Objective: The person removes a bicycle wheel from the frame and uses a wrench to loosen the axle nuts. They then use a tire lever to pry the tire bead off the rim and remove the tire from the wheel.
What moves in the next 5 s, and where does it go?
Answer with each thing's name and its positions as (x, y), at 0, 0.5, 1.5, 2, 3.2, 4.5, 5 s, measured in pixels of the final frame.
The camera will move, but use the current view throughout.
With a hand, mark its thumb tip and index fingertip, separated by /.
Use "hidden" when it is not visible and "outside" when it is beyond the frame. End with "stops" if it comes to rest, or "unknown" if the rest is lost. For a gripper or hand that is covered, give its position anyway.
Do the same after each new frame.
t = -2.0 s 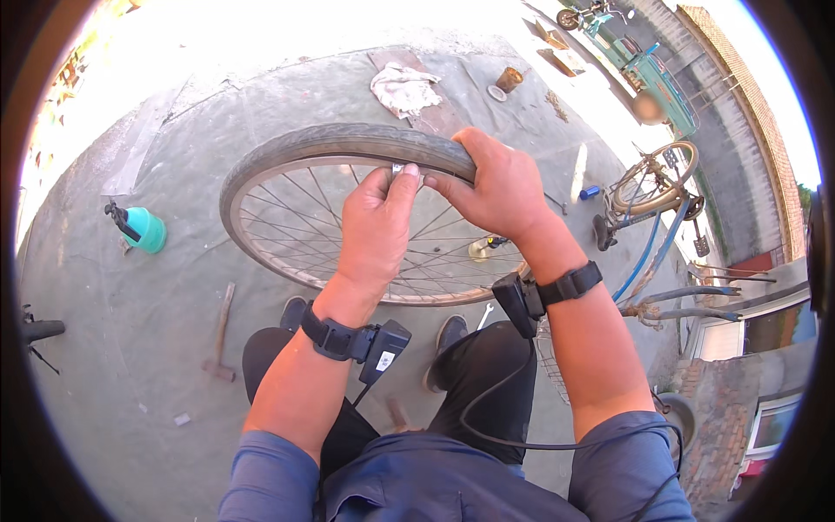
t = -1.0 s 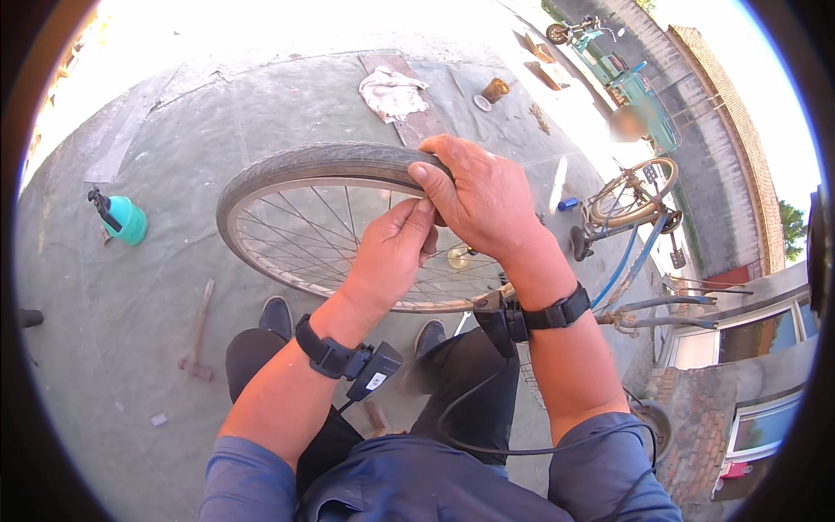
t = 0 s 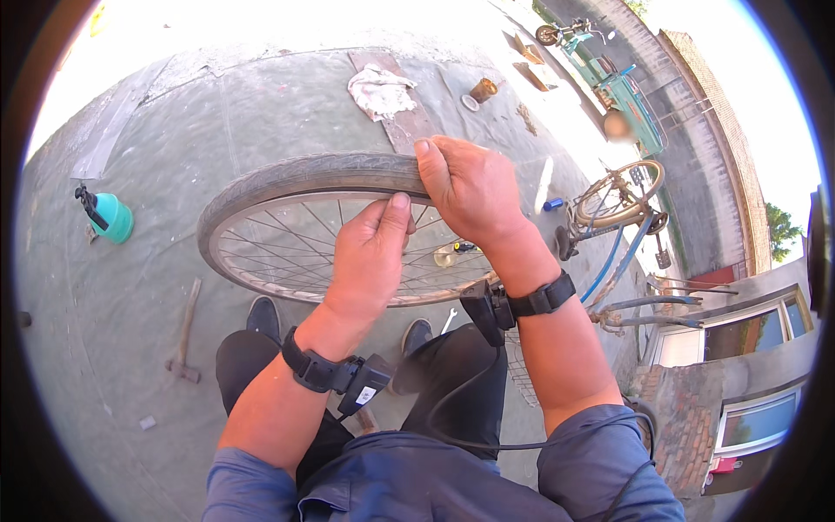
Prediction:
spoked bicycle wheel with grey tire: (355, 244) (352, 239) (347, 236) (356, 236) (363, 229) (371, 232) (370, 234)
silver double-ended ring wrench: hidden (372, 195) (349, 195) (332, 163) (360, 159) (387, 168) (360, 155)
left hand: (402, 195)/(410, 228) (372, 182)/(387, 209) (364, 200)/(358, 200) (329, 174)/(316, 178) (365, 155)/(371, 177) (401, 169)/(379, 182) (373, 157)/(351, 174)
right hand: (414, 149)/(430, 164) (418, 185)/(422, 149) (351, 133)/(391, 143) (369, 104)/(394, 132) (416, 132)/(421, 115) (421, 136)/(420, 116) (408, 152)/(412, 113)

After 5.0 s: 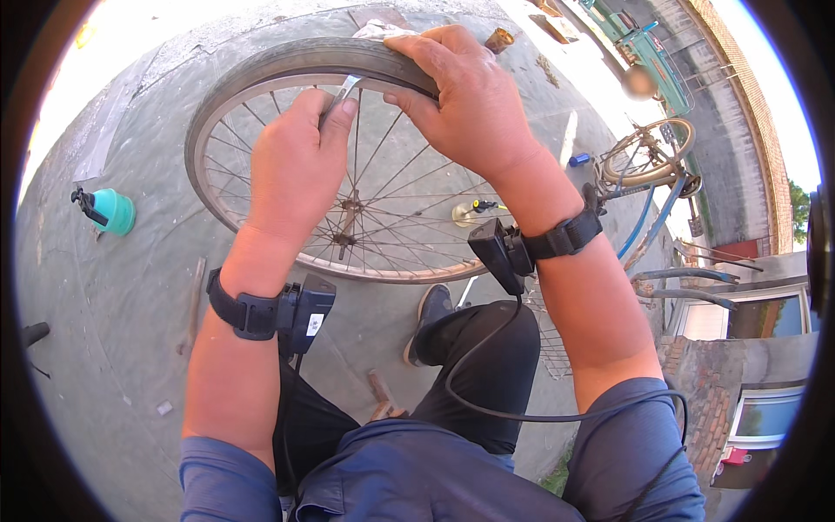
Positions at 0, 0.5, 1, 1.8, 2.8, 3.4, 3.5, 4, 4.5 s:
spoked bicycle wheel with grey tire: (352, 196) (352, 194) (347, 195) (332, 198) (336, 201) (335, 200) (334, 200) (337, 194) (340, 194)
silver double-ended ring wrench: (335, 103) (349, 104) (336, 121) (316, 93) (317, 102) (328, 127) (329, 127) (338, 121) (300, 54)
left hand: (351, 103)/(328, 127) (362, 104)/(337, 134) (352, 122)/(339, 138) (328, 76)/(338, 111) (337, 101)/(314, 116) (335, 137)/(334, 144) (337, 136)/(329, 148) (343, 151)/(328, 127) (328, 41)/(319, 58)
right hand: (393, 92)/(393, 45) (400, 93)/(403, 50) (404, 114)/(406, 46) (361, 93)/(376, 41) (359, 102)/(376, 47) (356, 95)/(377, 56) (351, 92)/(375, 58) (361, 76)/(375, 48) (365, 67)/(376, 44)

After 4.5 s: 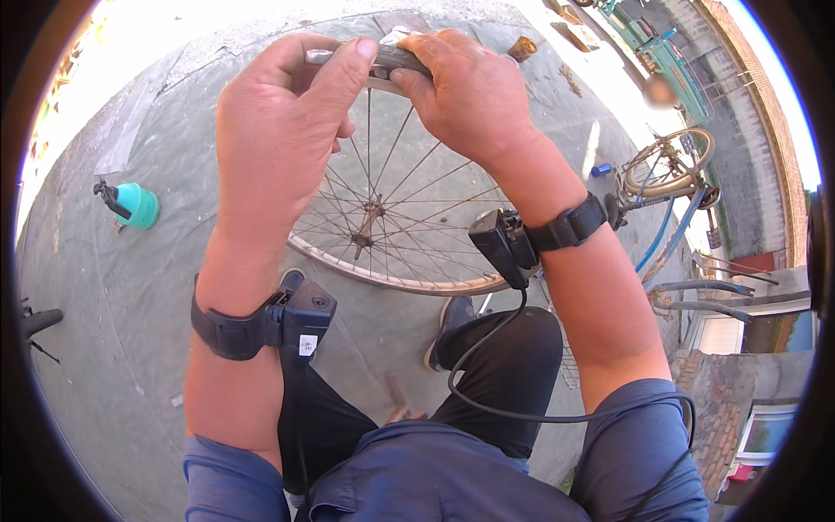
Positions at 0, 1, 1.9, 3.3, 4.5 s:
spoked bicycle wheel with grey tire: (373, 198) (381, 208) (370, 223) (362, 249) (367, 256)
silver double-ended ring wrench: (342, 61) (322, 105) (245, 173) (348, 63) (280, 228)
left hand: (371, 51)/(360, 66) (286, 88)/(288, 100) (180, 138)/(223, 149) (334, 81)/(317, 84) (248, 247)/(276, 210)
right hand: (399, 76)/(410, 53) (405, 76)/(413, 63) (374, 120)/(412, 115) (405, 180)/(455, 183) (379, 168)/(407, 200)

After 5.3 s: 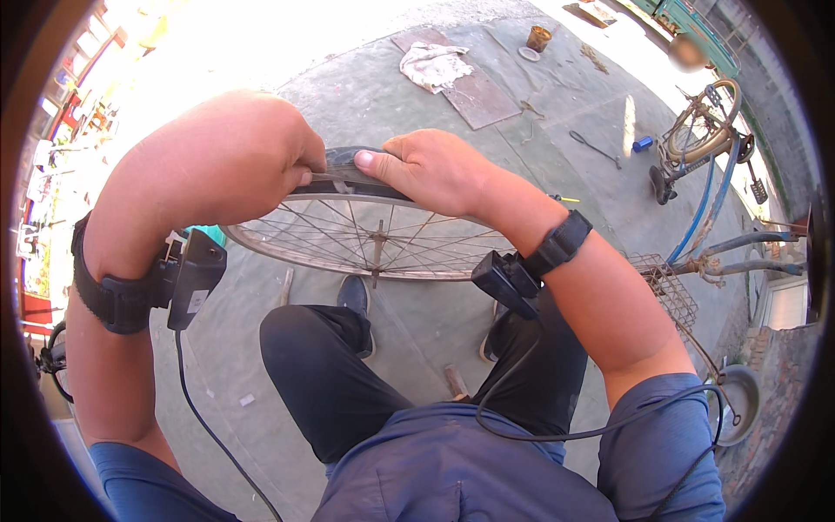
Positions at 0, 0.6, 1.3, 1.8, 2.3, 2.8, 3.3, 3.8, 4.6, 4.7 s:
spoked bicycle wheel with grey tire: (380, 228) (381, 228) (379, 225) (381, 222) (372, 217) (363, 207) (356, 210) (358, 209) (331, 219) (339, 220)
silver double-ended ring wrench: (317, 176) (324, 184) (327, 184) (348, 203) (340, 170) (355, 165) (329, 167) (357, 171) (328, 161) (323, 160)
left hand: (291, 176)/(300, 170) (297, 206)/(304, 188) (312, 212)/(314, 185) (353, 221)/(342, 200) (342, 166)/(362, 180) (360, 163)/(369, 187) (328, 163)/(340, 190) (362, 166)/(367, 185) (264, 162)/(276, 189) (272, 159)/(285, 184)
right hand: (358, 159)/(399, 186) (356, 146)/(395, 174) (355, 135)/(392, 164) (361, 133)/(405, 160) (352, 126)/(401, 149) (360, 130)/(411, 142) (423, 186)/(446, 142) (409, 195)/(438, 155) (417, 224)/(435, 184) (431, 222)/(447, 181)

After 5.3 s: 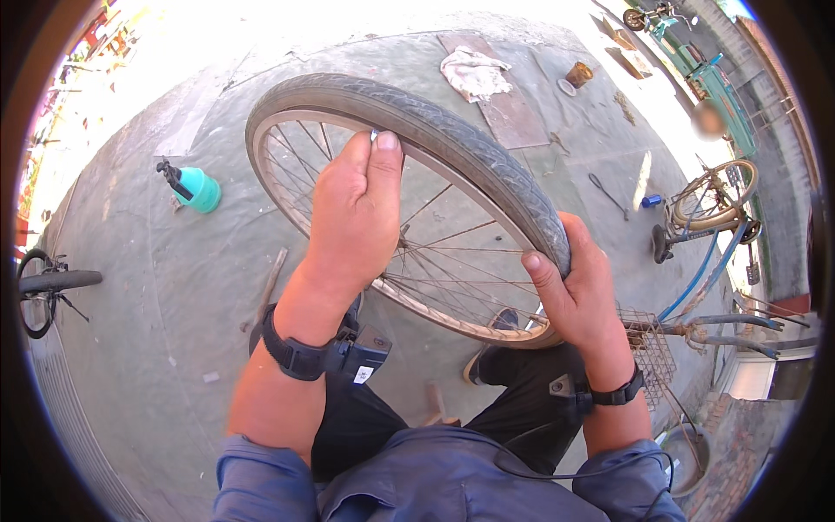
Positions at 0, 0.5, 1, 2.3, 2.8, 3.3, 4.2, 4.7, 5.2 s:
spoked bicycle wheel with grey tire: (404, 232) (419, 230) (437, 228) (432, 211) (440, 196) (442, 199) (447, 202) (461, 204) (458, 203)
silver double-ended ring wrench: (373, 140) (342, 191) (313, 167) (335, 147) (372, 152) (349, 144) (372, 145) (388, 146) (385, 133)
left hand: (389, 140)/(385, 176) (336, 135)/(355, 148) (309, 149)/(320, 159) (336, 145)/(354, 152) (386, 169)/(378, 169) (355, 157)/(348, 150) (377, 129)/(388, 159) (400, 141)/(401, 170) (387, 127)/(396, 156)
right hand: (525, 260)/(541, 221) (497, 212)/(516, 158) (470, 189)/(482, 140) (492, 151)/(498, 107) (504, 138)/(512, 97) (512, 138)/(520, 103) (417, 107)/(451, 94) (439, 110)/(469, 99) (433, 99)/(465, 89)

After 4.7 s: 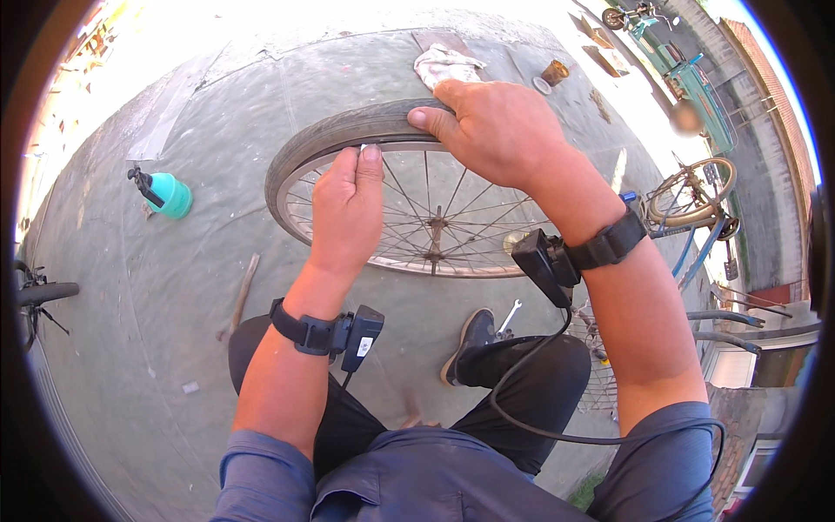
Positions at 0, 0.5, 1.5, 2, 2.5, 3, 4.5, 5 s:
spoked bicycle wheel with grey tire: (437, 213) (434, 212) (430, 205) (428, 203) (433, 201) (444, 201) (470, 227) (492, 223)
silver double-ended ring wrench: (361, 153) (358, 139) (343, 100) (340, 89) (309, 101) (350, 99) (434, 111) (478, 133)
left hand: (373, 148)/(375, 177) (360, 133)/(370, 163) (343, 103)/(321, 119) (335, 94)/(309, 103) (307, 102)/(282, 116) (348, 102)/(324, 120) (440, 119)/(417, 123) (476, 143)/(479, 127)
right hand: (416, 115)/(447, 102) (410, 103)/(442, 92) (406, 68)/(438, 88) (403, 65)/(436, 86) (426, 66)/(456, 85) (439, 98)/(464, 78) (470, 135)/(498, 151) (513, 138)/(532, 163)

